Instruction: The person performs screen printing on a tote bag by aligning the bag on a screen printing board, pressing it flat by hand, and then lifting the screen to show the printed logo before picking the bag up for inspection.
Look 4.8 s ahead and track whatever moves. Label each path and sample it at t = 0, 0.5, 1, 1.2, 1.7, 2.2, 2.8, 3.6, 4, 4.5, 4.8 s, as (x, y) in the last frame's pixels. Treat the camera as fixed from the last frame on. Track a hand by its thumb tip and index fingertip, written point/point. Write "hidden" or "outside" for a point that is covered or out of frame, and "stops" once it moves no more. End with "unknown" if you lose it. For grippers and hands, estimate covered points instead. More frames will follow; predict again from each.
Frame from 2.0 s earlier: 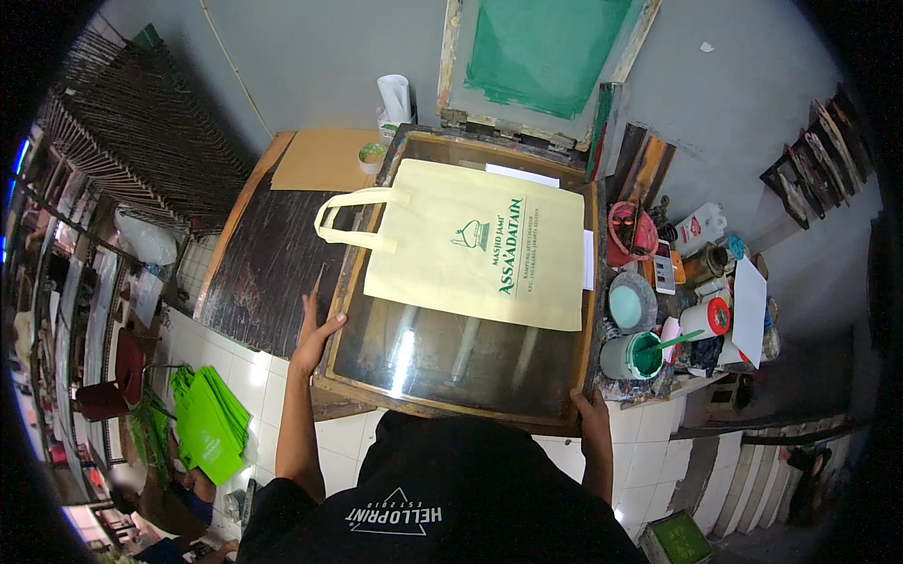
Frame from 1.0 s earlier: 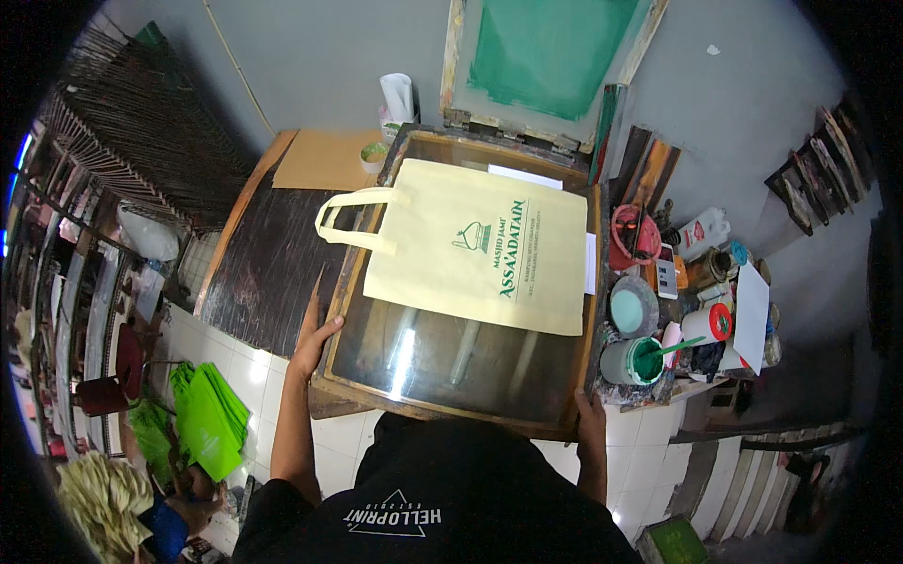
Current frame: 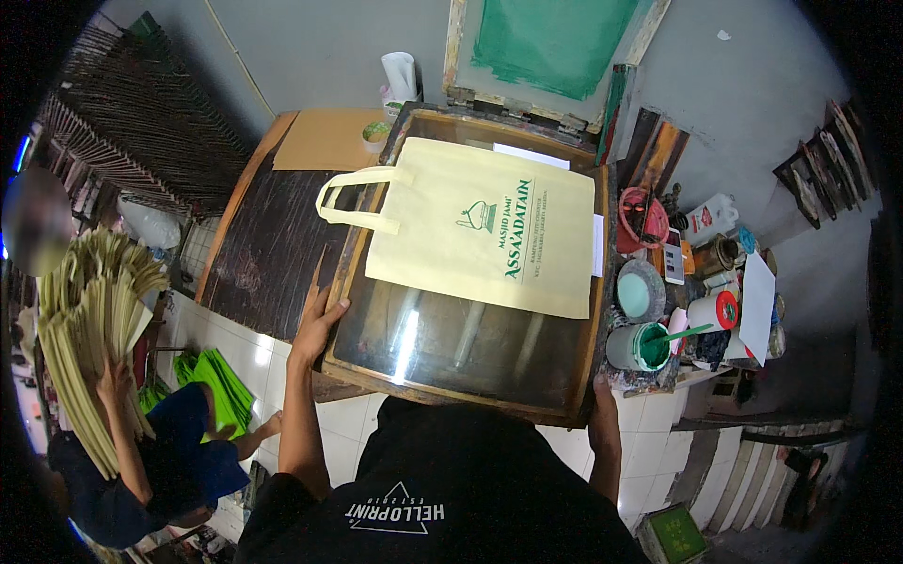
left hand: (344, 298)/(325, 282) (351, 301)/(319, 277) (373, 302)/(333, 269) (386, 303)/(344, 266) (417, 303)/(375, 265) (410, 307)/(365, 274) (435, 333)/(398, 290) (451, 344)/(413, 298) stops
right hand: (592, 379)/(595, 368) (595, 373)/(594, 362) (607, 370)/(606, 360) (596, 369)/(598, 359) (607, 367)/(605, 359) (616, 369)/(614, 360) (592, 370)/(591, 365) (599, 370)/(600, 362) (601, 368)/(601, 360) (621, 367)/(631, 359) (603, 371)/(603, 360)

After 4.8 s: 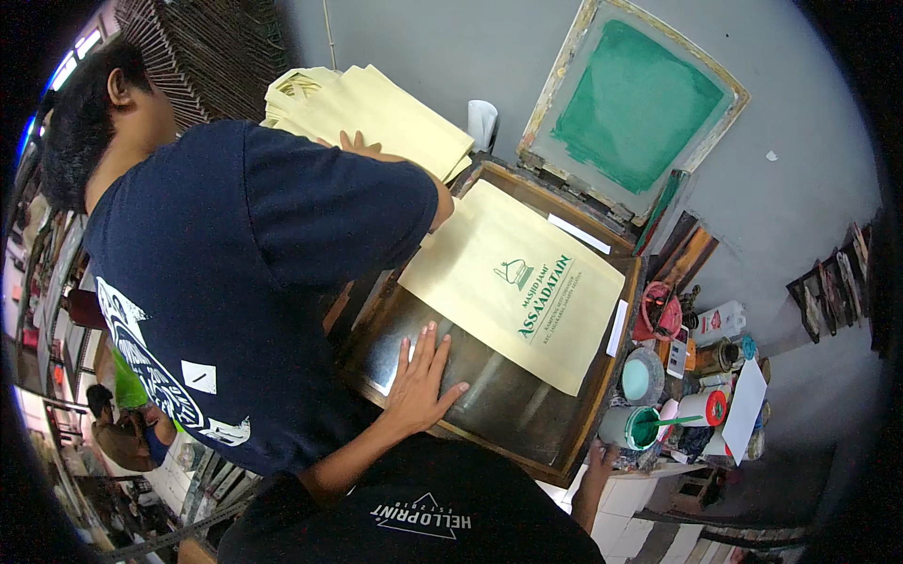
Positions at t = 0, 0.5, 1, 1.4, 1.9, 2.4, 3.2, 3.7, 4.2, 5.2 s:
cream tote bag with green printed logo: (516, 282) (516, 282) (516, 282) (516, 282) (516, 282) (516, 282) (524, 295) (522, 289) (511, 263) (511, 264)

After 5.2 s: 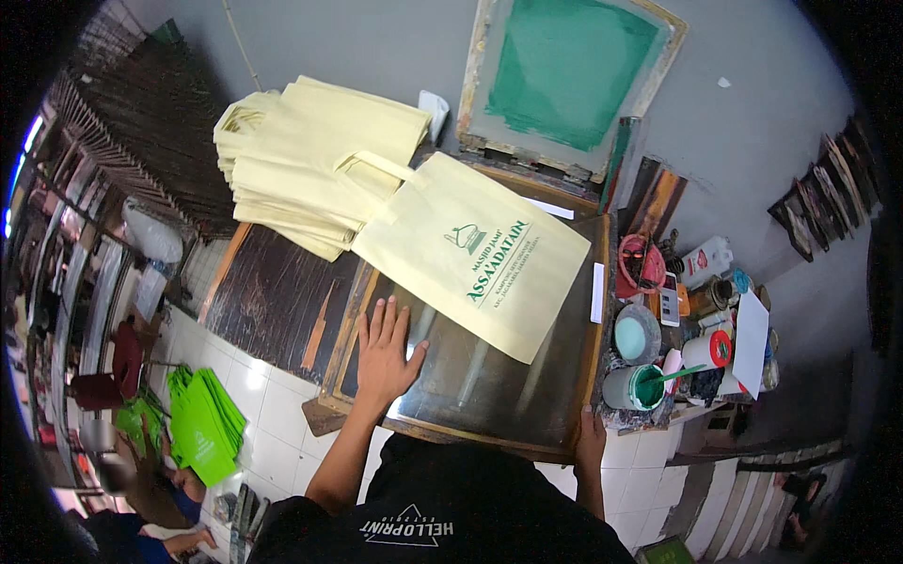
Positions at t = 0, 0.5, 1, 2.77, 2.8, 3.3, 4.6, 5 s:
right hand: (588, 407)/(583, 408) (587, 410)/(584, 409) (586, 410)/(584, 405) (591, 420)/(582, 411) (592, 419)/(582, 411) (590, 420)/(579, 413) (597, 417)/(586, 409) (605, 415)/(597, 407)

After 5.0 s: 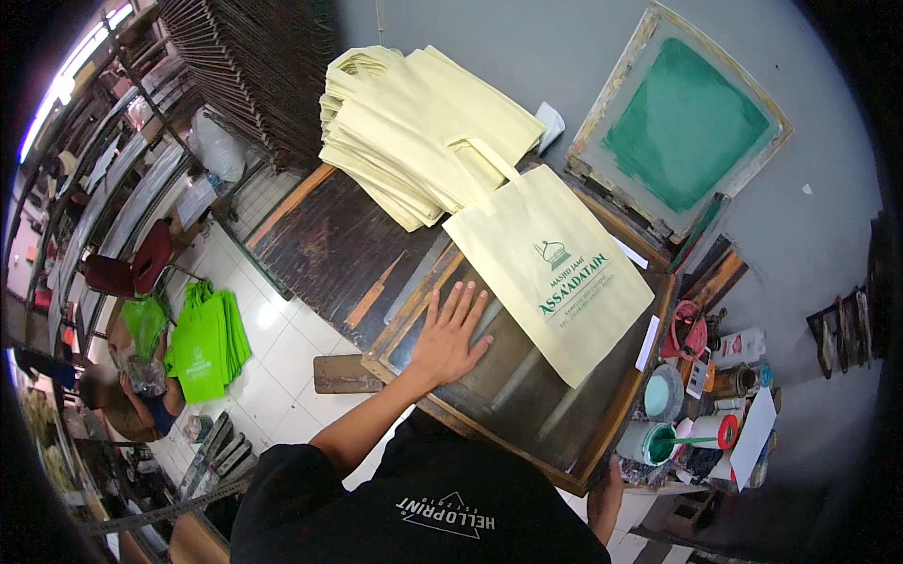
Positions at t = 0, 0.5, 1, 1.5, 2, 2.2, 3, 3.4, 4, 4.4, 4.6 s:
left hand: (489, 338)/(482, 292) (488, 337)/(477, 289) (498, 334)/(484, 284) (502, 333)/(487, 280) (501, 335)/(488, 290) (500, 336)/(487, 289) (487, 339)/(479, 295) (491, 347)/(486, 300) (507, 341)/(492, 286) stops
right hand: (615, 457)/(608, 448) (606, 456)/(595, 448) (593, 430)/(595, 423) (546, 376)/(552, 370) (570, 399)/(573, 395) (594, 431)/(594, 426) (606, 454)/(603, 448) (605, 456)/(603, 449) unknown

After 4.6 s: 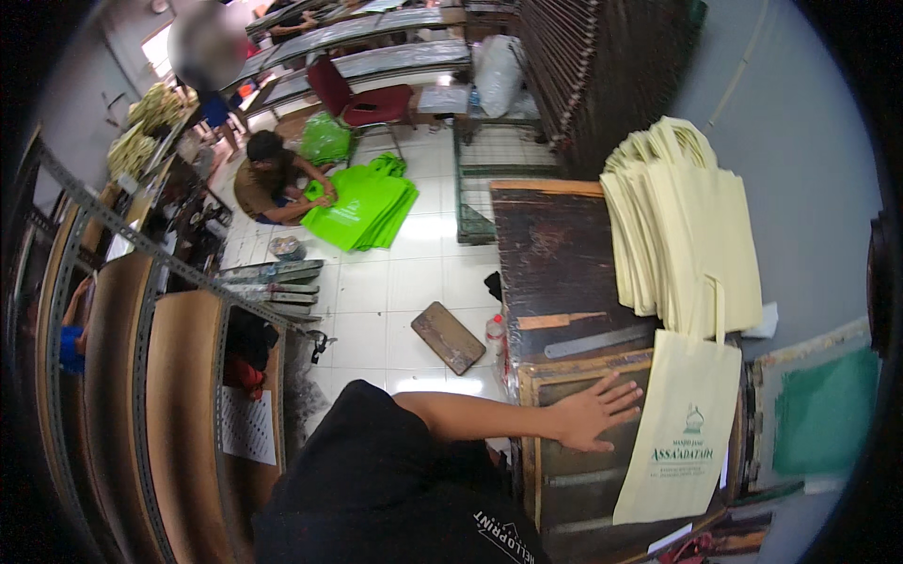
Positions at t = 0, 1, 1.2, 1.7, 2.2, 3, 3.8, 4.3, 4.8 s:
left hand: (612, 448)/(638, 406) (602, 444)/(629, 402) (601, 442)/(627, 400) stops

